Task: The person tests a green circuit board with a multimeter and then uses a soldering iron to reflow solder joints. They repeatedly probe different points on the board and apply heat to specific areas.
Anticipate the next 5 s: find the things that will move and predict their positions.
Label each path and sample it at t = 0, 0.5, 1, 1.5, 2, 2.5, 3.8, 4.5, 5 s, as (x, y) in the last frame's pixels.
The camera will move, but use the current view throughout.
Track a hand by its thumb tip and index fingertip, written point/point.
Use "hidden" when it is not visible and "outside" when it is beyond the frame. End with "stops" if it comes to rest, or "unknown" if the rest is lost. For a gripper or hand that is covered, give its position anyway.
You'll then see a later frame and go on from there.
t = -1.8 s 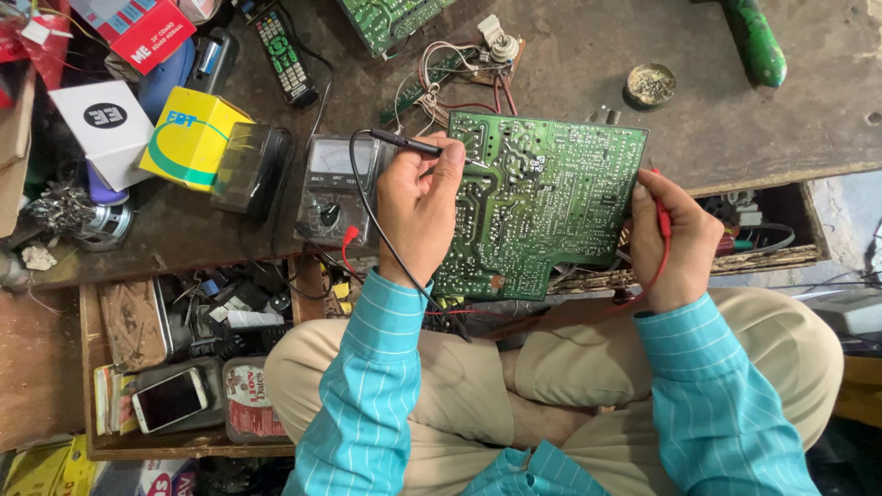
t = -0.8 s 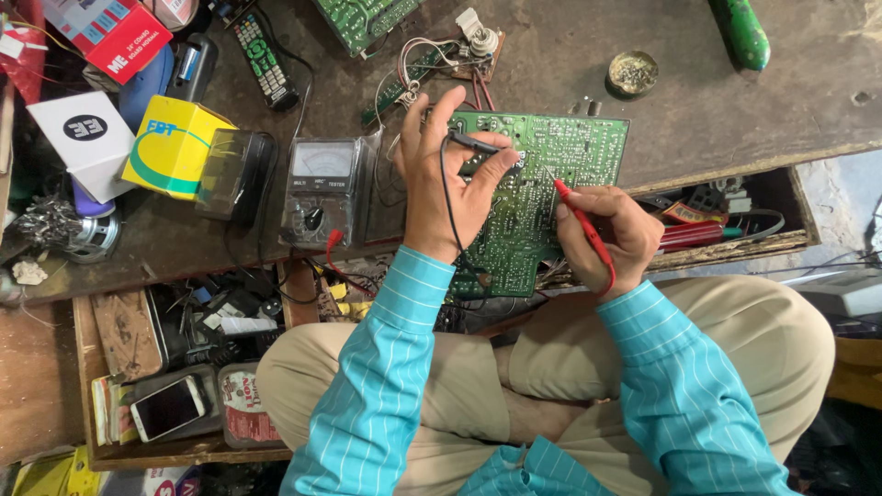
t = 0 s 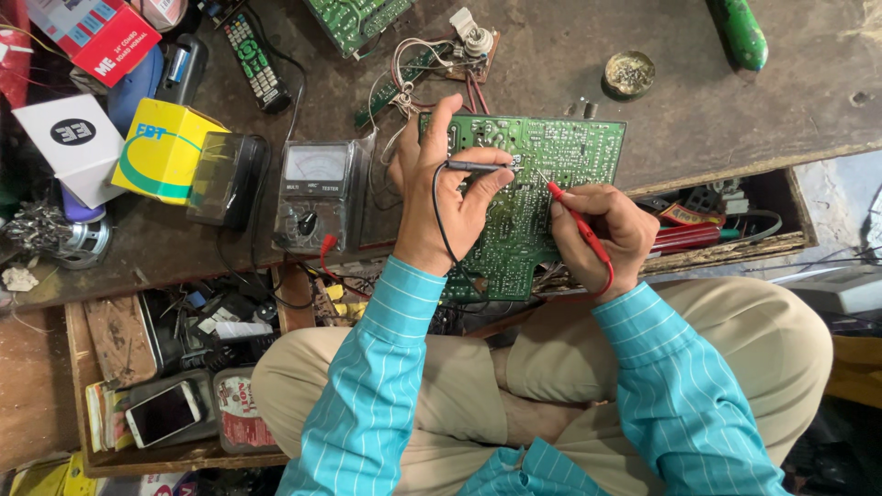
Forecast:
green circuit board: (521, 204) (520, 198) (522, 213) (522, 213) (522, 213) (522, 213) (525, 187) (499, 197) (494, 191)
red multimeter probe: (577, 220) (579, 207) (568, 313) (681, 333) (276, 142) stops
black multimeter probe: (477, 167) (484, 166) hidden hidden hidden hidden (265, 229) stops
left hand: (515, 176)/(504, 163) (508, 180)/(502, 162) (538, 359)/(538, 308) (335, 404)/(361, 389) (586, 349)/(598, 314) (814, 394)/(810, 365) (492, 180)/(486, 135) (467, 179)/(454, 107) (457, 184)/(431, 113)
right hand: (558, 200)/(572, 201) (551, 197)/(564, 201) (503, 382)/(509, 330) (658, 374)/(666, 313) (725, 446)/(751, 361) (789, 412)/(796, 337) (633, 302)/(633, 287) (585, 245)/(572, 248) (734, 325)/(698, 319)

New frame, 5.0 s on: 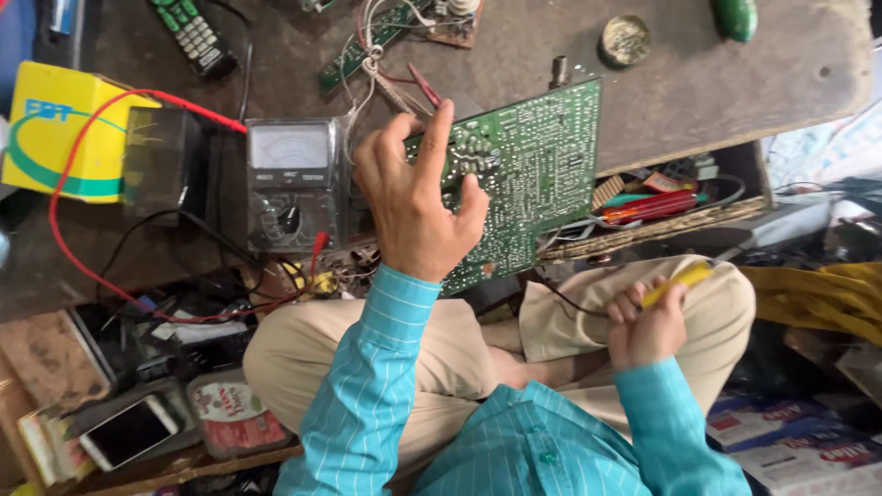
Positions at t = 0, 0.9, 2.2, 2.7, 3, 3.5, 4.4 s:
yellow-handled soldering iron: (689, 276) (774, 113) (595, 266) (584, 255) (579, 253) (579, 250) (599, 264)
left hand: (468, 181)/(447, 103) (476, 173)/(448, 107) (471, 180)/(441, 120) stops
right hand: (686, 281)/(656, 278) (803, 147)/(803, 125) (609, 296)/(616, 264) (595, 283)/(602, 249) (596, 276)/(595, 246) (602, 271)/(592, 243) (626, 292)/(626, 254)

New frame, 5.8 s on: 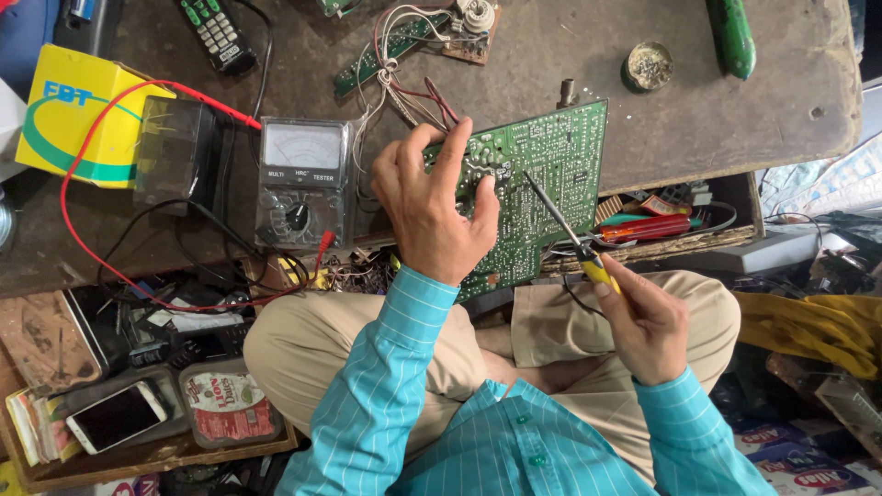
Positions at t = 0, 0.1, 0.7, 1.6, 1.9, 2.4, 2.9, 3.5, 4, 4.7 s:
yellow-handled soldering iron: (591, 265) (591, 264) (598, 251) (739, 281) (697, 245) (703, 135) (707, 238) (590, 267) (582, 261) (558, 261)
right hand: (602, 288)/(609, 257) (603, 286)/(608, 255) (611, 275)/(611, 241) (728, 300)/(746, 268) (704, 268)/(722, 248) (716, 150)/(724, 131) (717, 262)/(732, 238) (603, 291)/(610, 264) (593, 282)/(598, 257) (569, 282)/(567, 259)

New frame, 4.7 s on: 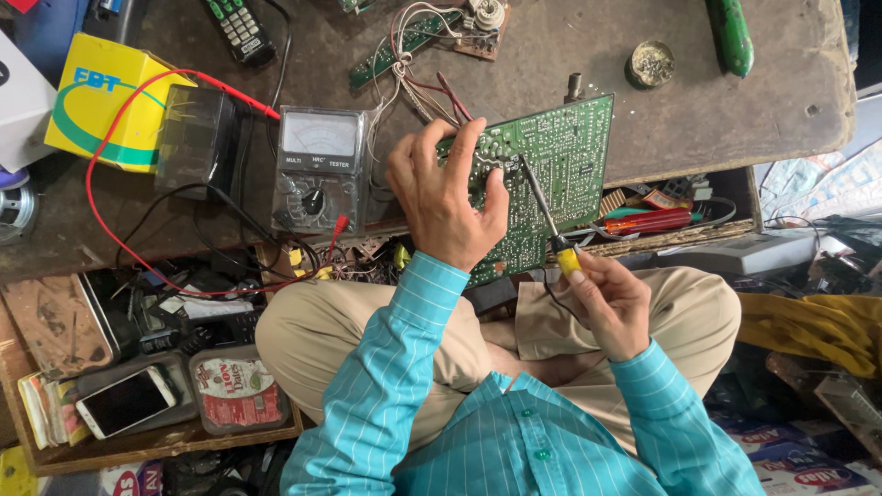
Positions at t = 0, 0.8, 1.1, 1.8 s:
yellow-handled soldering iron: (566, 256) (793, 269) (688, 243) (778, 138)
right hand: (578, 277)/(575, 254) (764, 283)/(778, 260) (698, 262)/(711, 244) (792, 187)/(803, 160)

